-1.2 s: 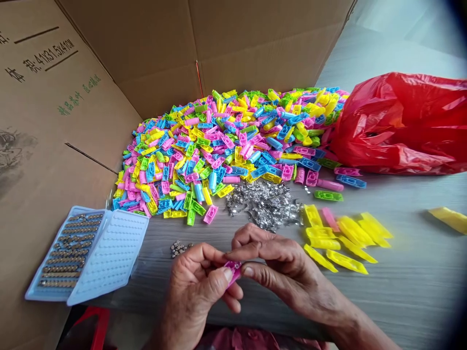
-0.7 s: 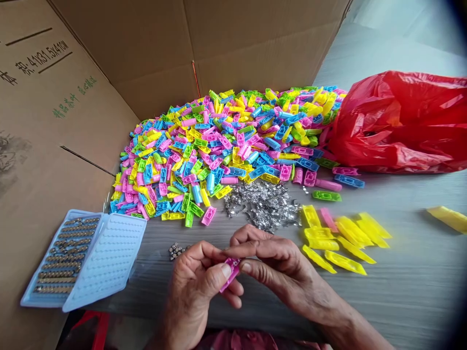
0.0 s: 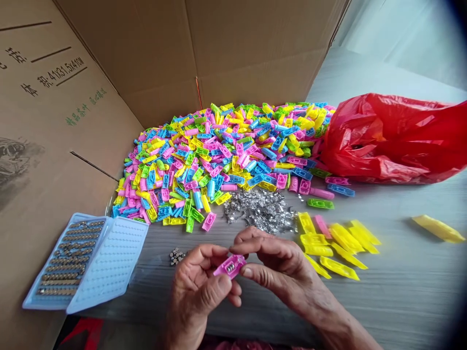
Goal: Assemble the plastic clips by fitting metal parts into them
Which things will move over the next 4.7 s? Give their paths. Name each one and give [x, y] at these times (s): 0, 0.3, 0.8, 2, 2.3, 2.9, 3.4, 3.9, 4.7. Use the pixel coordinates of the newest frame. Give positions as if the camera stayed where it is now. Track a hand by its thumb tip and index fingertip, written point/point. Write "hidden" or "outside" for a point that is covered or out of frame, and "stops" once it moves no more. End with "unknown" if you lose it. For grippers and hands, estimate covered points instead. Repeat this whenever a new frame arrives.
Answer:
pink plastic half-shell with button batteries: [230, 267] [229, 259] [224, 253] [199, 244] [184, 245] [211, 267] [219, 263] [213, 249] [205, 240]
left hand: [235, 275]/[232, 259] [229, 271]/[221, 245] [223, 260]/[223, 246] [198, 243]/[202, 229] [185, 244]/[190, 227] [208, 260]/[219, 248] [217, 256]/[225, 246] [214, 245]/[218, 231] [204, 236]/[209, 225]
right hand: [241, 271]/[232, 258] [241, 265]/[241, 248] [241, 264]/[234, 259] [321, 264]/[313, 264] [288, 246]/[263, 236] [231, 282]/[205, 275] [257, 261]/[239, 258] [270, 227]/[271, 239] [254, 240]/[258, 256]

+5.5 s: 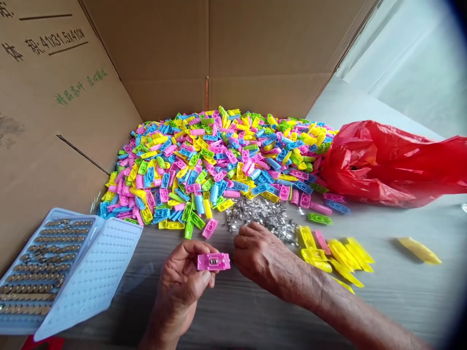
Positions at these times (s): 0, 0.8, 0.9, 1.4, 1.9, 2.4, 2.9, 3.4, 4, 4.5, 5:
pink plastic half-shell with button batteries: [214, 262] [240, 264] [239, 263] [239, 259] [245, 259] [245, 259] [245, 259] [239, 260] [250, 277] [249, 280] [250, 282]
small LED with metal leads: hidden [303, 252] [302, 251] [300, 262] [275, 276] [259, 282] [263, 286] [261, 265] [258, 275] [254, 279] [255, 281]
left hand: [215, 266]/[210, 257] [239, 269]/[242, 259] [239, 267]/[243, 259] [237, 262]/[246, 257] [247, 281]/[259, 269] [256, 276]/[254, 301] [254, 281]/[254, 291] [233, 267]/[240, 253] [241, 280]/[257, 271] [239, 283]/[257, 277] [241, 286]/[259, 280]
right hand: [233, 259]/[246, 271] [307, 255]/[302, 261] [306, 253]/[302, 260] [310, 265]/[313, 279] [283, 274]/[290, 290] [272, 287]/[269, 272] [270, 289]/[267, 292] [268, 265]/[261, 272] [270, 277]/[257, 284] [268, 280]/[254, 288] [267, 285]/[256, 292]

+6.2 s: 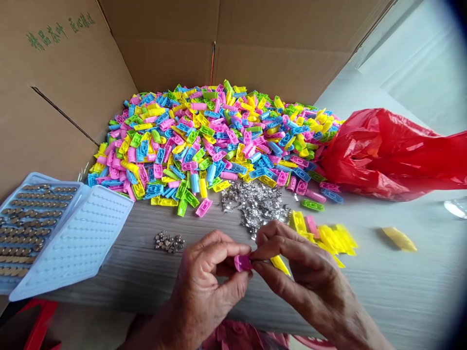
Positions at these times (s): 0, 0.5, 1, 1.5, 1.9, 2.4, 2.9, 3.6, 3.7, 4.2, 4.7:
pink plastic half-shell with button batteries: [244, 262] [244, 265] [242, 261] [256, 261] [270, 266] [266, 264] [262, 260] [255, 255] [245, 252] [213, 227] [198, 198]
small LED with metal leads: hidden hidden hidden [264, 261] [276, 265] [274, 265] [269, 261] [264, 260] [254, 258] [220, 237] [205, 208]
left hand: [248, 269]/[259, 257] [247, 273]/[261, 258] [253, 271]/[257, 259] [256, 263]/[251, 259] [266, 262]/[257, 267] [269, 261]/[258, 266] [271, 259]/[256, 265] [255, 258]/[247, 241] [246, 256]/[242, 242] [217, 229]/[212, 210] [200, 198]/[197, 185]
right hand: [254, 262]/[256, 274] [251, 262]/[261, 271] [251, 262]/[258, 270] [262, 268]/[258, 266] [276, 274]/[266, 271] [271, 273]/[266, 276] [265, 267]/[263, 276] [271, 289]/[268, 251] [319, 271]/[318, 250] [393, 183]/[365, 182] [259, 144]/[250, 148]

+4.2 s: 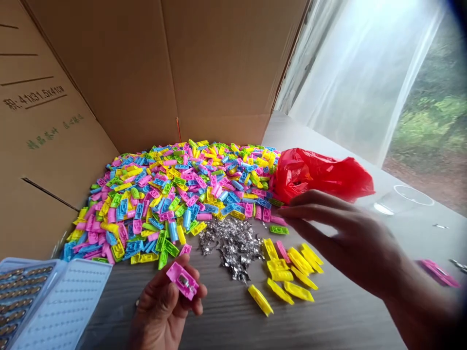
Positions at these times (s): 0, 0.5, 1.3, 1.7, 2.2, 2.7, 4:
pink plastic half-shell with button batteries: [183, 281] [169, 256] [162, 268] [153, 279] [152, 283] [163, 300] [183, 303]
small LED with metal leads: [190, 289] [176, 263] [169, 275] [161, 287] [160, 287] [173, 304] hidden
pink plastic cover half-shell: hidden [220, 193] [202, 250] [207, 297] [208, 310] [217, 289] [184, 298]
left hand: [186, 282]/[185, 262] [171, 255]/[170, 241] [159, 268]/[162, 250] [152, 281]/[158, 259] [150, 289]/[152, 267] [162, 305]/[164, 280] [197, 315]/[180, 277]
right hand: [292, 219]/[279, 220] [224, 189]/[219, 193] [201, 250]/[204, 258] [209, 289]/[206, 310] [209, 303]/[225, 310] [216, 302]/[218, 297] [198, 307]/[178, 294]

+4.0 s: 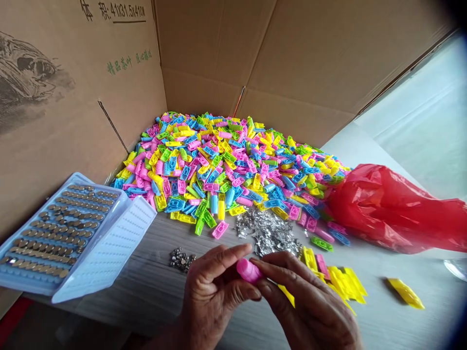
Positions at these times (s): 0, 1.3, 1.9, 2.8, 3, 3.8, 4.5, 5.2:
pink plastic half-shell with button batteries: [248, 273] [267, 268] [288, 262] [304, 283] [303, 282] [302, 281] [305, 278] [306, 286]
pink plastic cover half-shell: [249, 269] [268, 264] [290, 262] [305, 282] [304, 281] [303, 280] [306, 277] [307, 284]
left hand: [265, 291]/[254, 249] [263, 269]/[263, 261] [293, 262]/[285, 275] [313, 274]/[315, 317] [309, 276]/[311, 307] [302, 273]/[306, 301] [305, 270]/[310, 306] [306, 275]/[309, 306]
right hand: [257, 283]/[245, 263] [274, 280]/[262, 261] [304, 270]/[289, 262] [298, 284]/[296, 281] [301, 285]/[294, 281] [303, 288]/[292, 276] [306, 278]/[292, 270] [304, 297]/[302, 282]

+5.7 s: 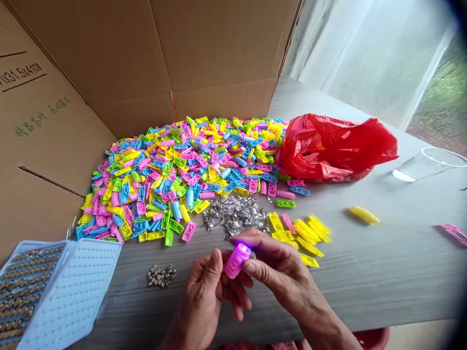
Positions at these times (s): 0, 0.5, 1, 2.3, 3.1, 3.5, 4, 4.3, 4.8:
pink plastic half-shell with button batteries: [237, 262] [243, 263] [247, 261] [239, 265] [247, 256] [249, 256] [241, 257] [241, 257] [241, 263]
pink plastic cover half-shell: [237, 261] [244, 262] [247, 260] [239, 264] [247, 255] [249, 255] [241, 256] [241, 256] [241, 262]
left hand: [225, 249]/[247, 273] [241, 258]/[255, 280] [243, 259]/[262, 264] [235, 260]/[249, 252] [253, 253]/[256, 248] [255, 262]/[259, 248] [246, 258]/[249, 258] [238, 253]/[252, 250] [240, 270]/[247, 253]
right hand: [242, 263]/[233, 246] [250, 266]/[241, 256] [253, 275]/[244, 257] [250, 267]/[231, 254] [255, 250]/[243, 246] [258, 257]/[247, 252] [246, 261]/[236, 258] [245, 258]/[238, 259] [246, 268]/[238, 267]

